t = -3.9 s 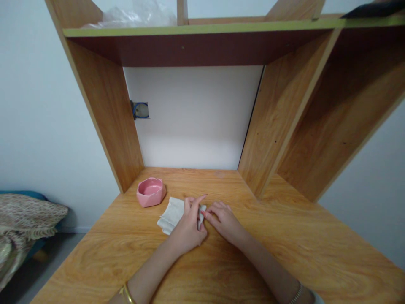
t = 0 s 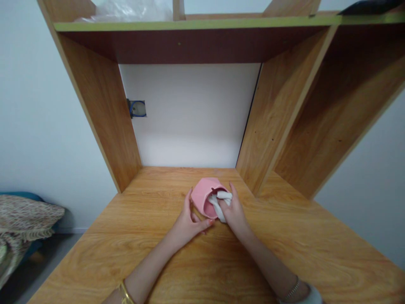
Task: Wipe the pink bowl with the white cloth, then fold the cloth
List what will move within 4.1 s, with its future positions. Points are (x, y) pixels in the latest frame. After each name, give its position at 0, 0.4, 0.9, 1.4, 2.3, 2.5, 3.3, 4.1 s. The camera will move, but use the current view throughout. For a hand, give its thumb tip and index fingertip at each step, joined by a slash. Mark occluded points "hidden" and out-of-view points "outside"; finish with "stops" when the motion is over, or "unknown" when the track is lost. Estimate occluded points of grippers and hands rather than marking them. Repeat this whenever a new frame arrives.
pink faceted bowl: (207, 196) (204, 198) (203, 211) (207, 197) (201, 201) (202, 201) (206, 208) (203, 197)
white cloth: (220, 204) (219, 210) (219, 211) (222, 207) (216, 213) stops
left hand: (214, 221)/(193, 191) (210, 221)/(200, 199) (204, 226)/(194, 191) (212, 224)/(192, 190) (206, 218)/(192, 194) (205, 218)/(192, 193) (206, 228)/(195, 196) (210, 221)/(196, 201)
right hand: (219, 198)/(229, 182) (211, 200)/(225, 182) (215, 205)/(222, 179) (222, 198)/(230, 178) (212, 201)/(222, 182) (211, 202)/(222, 182) (215, 204)/(223, 179) (213, 200)/(224, 181)

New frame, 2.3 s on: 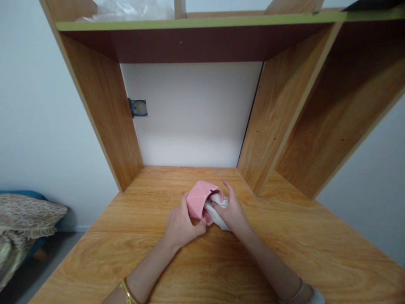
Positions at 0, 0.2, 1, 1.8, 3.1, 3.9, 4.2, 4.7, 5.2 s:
pink faceted bowl: (202, 200) (203, 200) (206, 207) (204, 196) hidden (205, 211) (204, 205) (207, 196) (204, 206)
left hand: (206, 218)/(193, 193) (206, 218)/(193, 192) (207, 227)/(196, 196) (211, 220)/(197, 200) unknown

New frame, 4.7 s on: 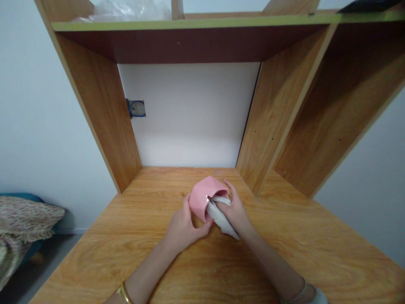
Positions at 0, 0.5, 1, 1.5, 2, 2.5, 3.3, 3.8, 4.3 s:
pink faceted bowl: (206, 197) (203, 206) (197, 204) (185, 195) (183, 192) (180, 191) (198, 200) (221, 190) (241, 191)
white cloth: (220, 216) (220, 217) (216, 212) (210, 218) (213, 219) (206, 227) (195, 242) stops
left hand: (211, 222)/(195, 193) (205, 225)/(196, 198) (194, 209)/(189, 198) (175, 193)/(179, 201) (175, 191)/(176, 205) (175, 191)/(174, 205) (195, 204)/(194, 199) (193, 204)/(188, 192) (188, 209)/(190, 200)
right hand: (215, 200)/(223, 181) (215, 201)/(227, 179) (215, 200)/(224, 180) (208, 207)/(217, 188) (220, 199)/(220, 196) (213, 207)/(210, 209) (209, 203)/(210, 190) (235, 194)/(233, 182) (253, 190)/(252, 182)

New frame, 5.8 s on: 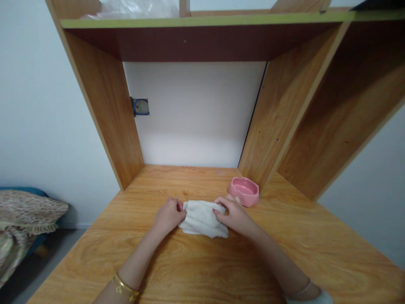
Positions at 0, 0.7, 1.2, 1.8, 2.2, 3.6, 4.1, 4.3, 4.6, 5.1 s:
white cloth: (203, 219) (202, 214) (215, 211) (216, 207) (204, 214) (181, 226) (181, 228) (179, 230) (175, 234) (176, 233)
left hand: (183, 211)/(182, 210) (193, 199)/(190, 207) (196, 200)/(199, 206) (190, 216)/(195, 212) (184, 209)/(180, 215) (172, 185)/(181, 198) (180, 204)/(176, 210) (177, 207)/(172, 212) (168, 216)/(161, 219) (172, 210)/(165, 217)
right hand: (216, 211)/(214, 211) (214, 206)/(212, 196) (227, 199)/(225, 193) (238, 190)/(235, 184) (229, 197)/(229, 190) (191, 235)/(190, 199) (199, 227)/(190, 216) (199, 225)/(190, 217) (203, 215)/(196, 209) (194, 225)/(194, 207)

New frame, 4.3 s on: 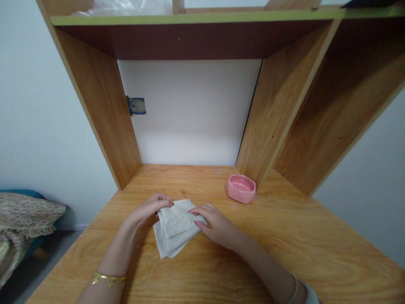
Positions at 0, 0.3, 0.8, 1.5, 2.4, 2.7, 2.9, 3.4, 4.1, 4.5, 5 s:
white cloth: (177, 228) (173, 232) (173, 231) (173, 234) (233, 221) (253, 217) stops
left hand: (174, 205)/(169, 211) (166, 215)/(159, 218) (170, 209)/(163, 216) (172, 217)/(161, 220) (165, 202)/(163, 203) (168, 204)/(167, 204) (169, 203)/(167, 204) (179, 203)/(176, 202) (191, 214)/(191, 196) (192, 215)/(189, 200) (193, 215)/(190, 200)
right hand: (197, 223)/(188, 215) (201, 213)/(194, 207) (192, 222)/(192, 206) (197, 218)/(194, 211) (256, 223)/(245, 213) (271, 215)/(264, 212) (264, 205)/(259, 203) (237, 199)/(232, 198) (196, 228)/(195, 206) (196, 228)/(194, 207) (237, 208)/(231, 207)

